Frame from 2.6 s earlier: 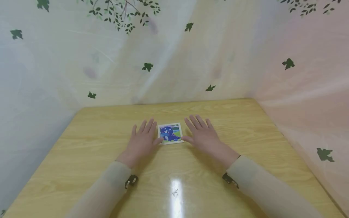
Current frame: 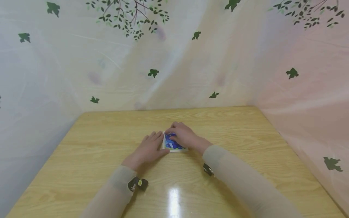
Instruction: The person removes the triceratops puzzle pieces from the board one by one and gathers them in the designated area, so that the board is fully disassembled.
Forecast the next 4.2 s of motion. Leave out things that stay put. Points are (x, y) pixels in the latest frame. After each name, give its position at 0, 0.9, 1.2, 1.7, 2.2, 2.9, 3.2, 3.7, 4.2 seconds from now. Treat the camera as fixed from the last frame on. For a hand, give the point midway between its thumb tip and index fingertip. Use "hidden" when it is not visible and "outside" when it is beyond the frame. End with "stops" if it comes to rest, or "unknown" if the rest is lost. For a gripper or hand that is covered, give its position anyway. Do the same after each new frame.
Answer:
blue and pink corner puzzle piece: (168, 136) (168, 136) (168, 136) (168, 136) (168, 136) (168, 135) (168, 134) (171, 130) (189, 128)
right hand: (168, 135) (167, 135) (167, 135) (168, 135) (169, 135) (169, 134) (169, 134) (172, 129) (189, 126)

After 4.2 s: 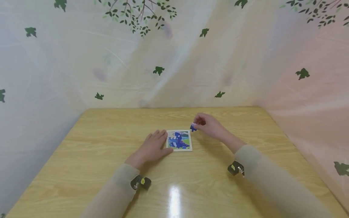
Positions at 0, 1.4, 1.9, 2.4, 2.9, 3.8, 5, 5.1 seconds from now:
blue and pink corner puzzle piece: (194, 128) (204, 132) stops
right hand: (194, 125) (203, 130) (203, 131) (204, 124) (189, 121) (175, 133) stops

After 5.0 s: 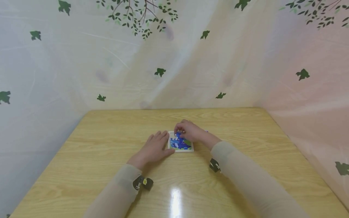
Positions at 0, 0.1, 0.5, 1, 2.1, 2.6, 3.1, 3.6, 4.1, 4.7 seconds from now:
blue and white edge puzzle piece: (179, 135) (179, 135) (180, 134) (185, 127) (213, 131) stops
right hand: (178, 135) (178, 135) (178, 132) (187, 126) (213, 129) (214, 130) (213, 131) (213, 131) (213, 126) (192, 128)

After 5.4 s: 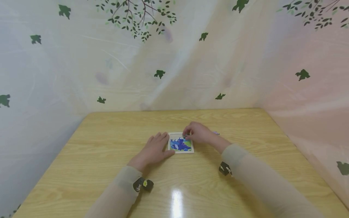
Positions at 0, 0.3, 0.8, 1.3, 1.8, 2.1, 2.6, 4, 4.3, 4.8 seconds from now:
gray-green corner puzzle piece: (187, 137) (187, 137) (187, 136) (187, 135) (190, 131) (197, 129) (214, 126) (223, 134) stops
right hand: (185, 137) (185, 139) (185, 139) (183, 135) (191, 131) (198, 128) (213, 124) (222, 132) stops

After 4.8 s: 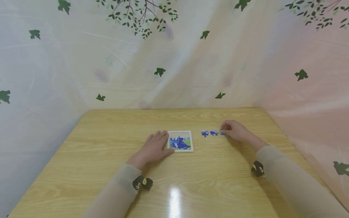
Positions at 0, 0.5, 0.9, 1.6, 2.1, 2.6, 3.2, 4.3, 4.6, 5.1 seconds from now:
light blue edge puzzle piece: (173, 141) (173, 141) (173, 141) (173, 141) (173, 141) (173, 141) (173, 140) (175, 131) (183, 128) (198, 130)
right hand: (221, 131) (221, 129) (206, 124) (181, 129) (174, 135) (174, 139) (175, 141) (177, 131) (185, 127) (200, 129)

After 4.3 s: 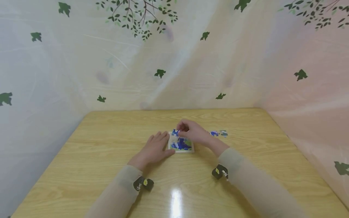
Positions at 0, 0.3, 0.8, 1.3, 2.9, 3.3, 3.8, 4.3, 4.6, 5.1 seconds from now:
light blue edge puzzle piece: (176, 133) (184, 129) (199, 131) (206, 137) (207, 141) (207, 142) (206, 143) hidden hidden hidden
right hand: (178, 132) (186, 129) (201, 130) (208, 135) (209, 140) (209, 139) (196, 135) (183, 138) stops

